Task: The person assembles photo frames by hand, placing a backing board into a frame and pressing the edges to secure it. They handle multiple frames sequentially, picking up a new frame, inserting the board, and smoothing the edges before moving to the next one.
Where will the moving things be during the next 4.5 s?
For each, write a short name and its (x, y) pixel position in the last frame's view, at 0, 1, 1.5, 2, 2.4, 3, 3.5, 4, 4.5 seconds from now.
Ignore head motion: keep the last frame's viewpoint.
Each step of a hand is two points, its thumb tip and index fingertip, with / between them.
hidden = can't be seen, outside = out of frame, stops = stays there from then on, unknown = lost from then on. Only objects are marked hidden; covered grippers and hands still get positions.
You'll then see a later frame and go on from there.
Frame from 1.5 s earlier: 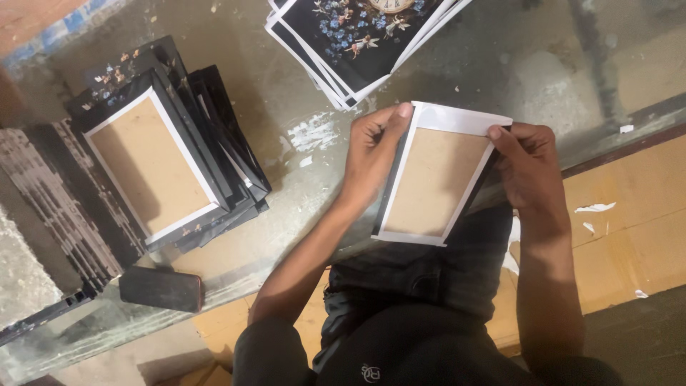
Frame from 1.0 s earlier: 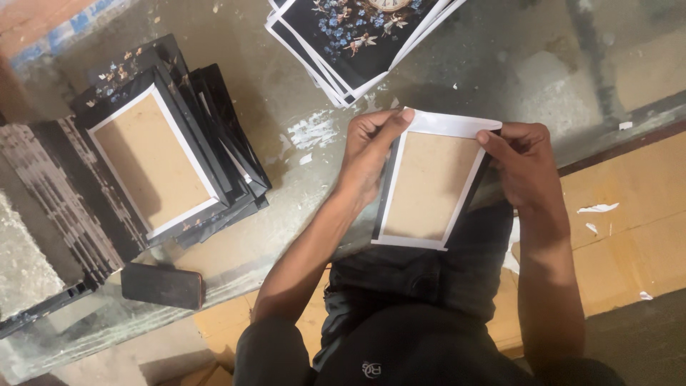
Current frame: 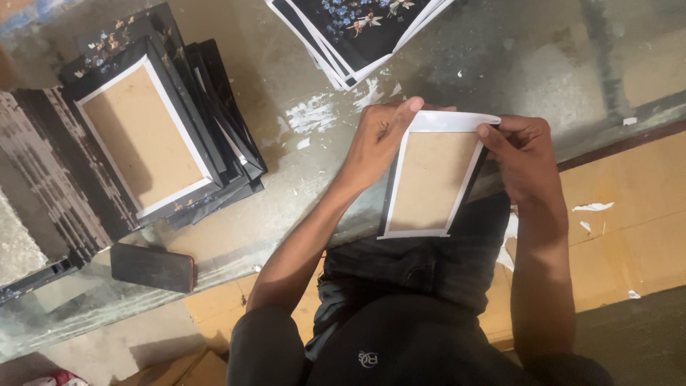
backing board wrapped in black floral clock print: (433, 175) (433, 169) (435, 171) (437, 170) (438, 173) (431, 186) (429, 175) (427, 161) (425, 178)
left hand: (418, 103)/(442, 114) (405, 119)/(408, 101) (407, 117)/(416, 128) (416, 120)/(419, 118) (401, 127)/(410, 116) (413, 168)/(432, 135) (446, 81)/(474, 46) (505, 70)/(571, 42) (465, 133)/(427, 138)
right hand: (479, 127)/(470, 128) (487, 121)/(480, 126) (493, 123)/(482, 124) (488, 122)/(480, 126) (478, 132)/(479, 114) (442, 177)/(446, 122) (438, 162)/(444, 131) (447, 149)/(559, 95) (425, 205)/(505, 124)

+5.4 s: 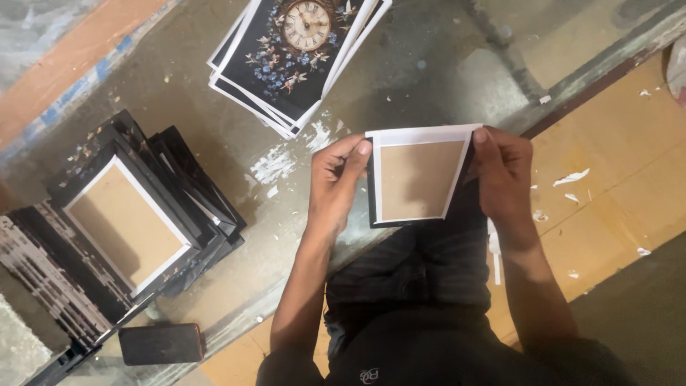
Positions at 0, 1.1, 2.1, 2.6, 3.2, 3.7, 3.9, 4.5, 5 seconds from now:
backing board wrapped in black floral clock print: (418, 177) (394, 188) (397, 200) (401, 211) (99, 237) (101, 199) stops
left hand: (367, 145)/(383, 143) (375, 183)/(383, 155) (451, 109)/(476, 76) (439, 170)/(411, 179) (180, 253)/(140, 252) (329, 56)/(311, 38) (333, 18)/(325, 12) outside outside
right hand: (480, 131)/(456, 146) (411, 180)/(413, 133) (402, 180)/(489, 122) (400, 226)/(468, 160) (421, 170)/(433, 174) (389, 134)/(399, 115) (392, 127)/(399, 112) outside outside

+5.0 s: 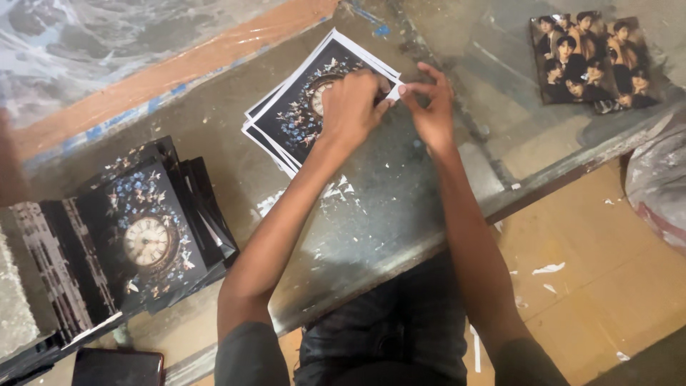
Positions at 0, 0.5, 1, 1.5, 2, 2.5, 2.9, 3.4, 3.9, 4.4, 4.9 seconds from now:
backing board wrapped in black floral clock print: (324, 103) (325, 108) (324, 107) (338, 134) (383, 277) (377, 245) (374, 248) (354, 239) (372, 244) (391, 295) (392, 248)
left hand: (392, 102)/(385, 91) (391, 96)/(381, 94) (372, 64)/(358, 73) (226, 128)/(256, 133) (366, 285)/(390, 229) (342, 243)/(361, 211) (347, 260)/(357, 229) (322, 257)/(309, 230) (353, 227)/(341, 244) (365, 279)/(383, 223) (358, 263)/(376, 224)
right hand: (400, 90)/(407, 86) (398, 94)/(402, 91) (398, 100)/(402, 96) (399, 179)/(410, 120) (427, 278)/(417, 271) (401, 228)/(390, 212) (373, 267)/(376, 219) (378, 257)/(419, 198) (366, 271)/(440, 215) (428, 299)/(423, 289) (419, 236)/(408, 223)

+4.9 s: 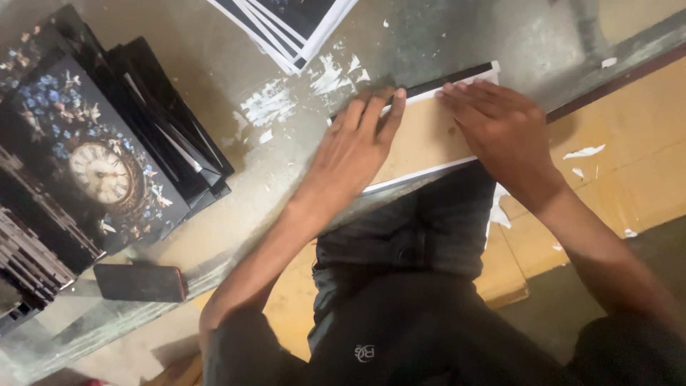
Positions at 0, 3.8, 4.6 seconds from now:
backing board wrapped in black floral clock print: (418, 131) hidden (444, 18)
left hand: (367, 143)/(395, 90) outside (408, 64)/(405, 51)
right hand: (454, 109)/(441, 90) (418, 159)/(411, 152) (505, 122)/(590, 35)

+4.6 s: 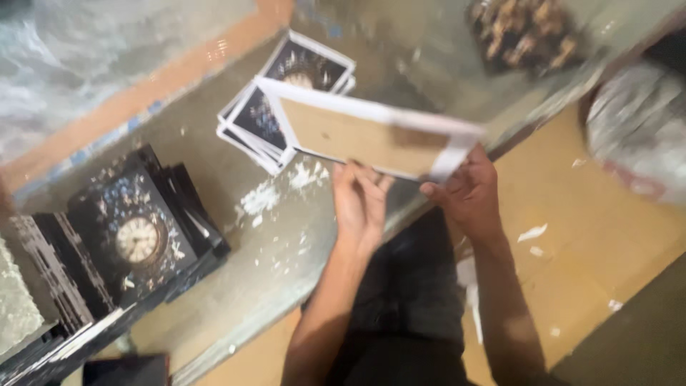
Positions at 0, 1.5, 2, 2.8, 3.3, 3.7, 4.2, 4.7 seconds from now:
backing board wrapped in black floral clock print: (367, 133) (449, 187) (449, 189) (458, 194) (458, 192) (453, 187) (450, 188) (447, 185)
left hand: (357, 164)/(353, 157) (524, 275)/(519, 204) (500, 253)/(487, 190) (438, 199)/(419, 163) (404, 175)/(389, 144) (502, 250)/(488, 191) (504, 246)/(491, 189) (520, 267)/(509, 204)
right hand: (422, 183)/(450, 125) (477, 221)/(498, 182) (470, 223)/(500, 178) (479, 225)/(506, 186) (482, 224)/(507, 189) (476, 222)/(501, 181) (477, 221)/(493, 183) (471, 224)/(495, 180)

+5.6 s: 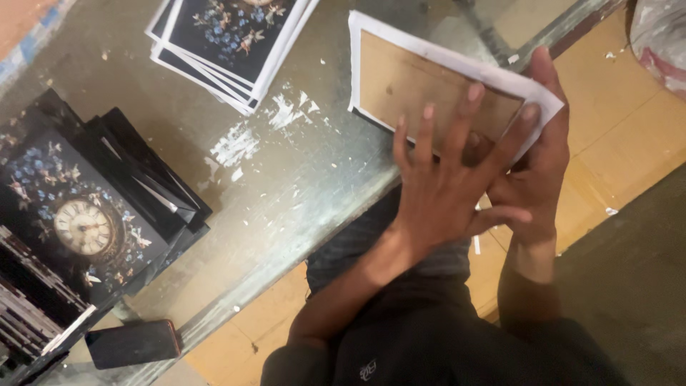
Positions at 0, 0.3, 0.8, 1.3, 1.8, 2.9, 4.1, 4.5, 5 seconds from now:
backing board wrapped in black floral clock print: (445, 93) (444, 108) (436, 140) (461, 156) (452, 155) (454, 100) (386, 176) (368, 150) (362, 136)
left hand: (538, 215)/(528, 124) (523, 215)/(519, 126) (508, 222)/(520, 134) (469, 226)/(498, 148) (464, 217)/(497, 142) (472, 166)/(444, 91) (324, 189)/(355, 137) (309, 163)/(334, 118) (334, 168)/(334, 124)
right hand: (466, 144)/(539, 73) (477, 143)/(522, 75) (481, 160)/(491, 90) (496, 180)/(491, 97) (494, 175)/(486, 115) (476, 143)/(521, 103) (436, 166)/(439, 132) (402, 120)/(383, 101) (376, 116)/(367, 101)

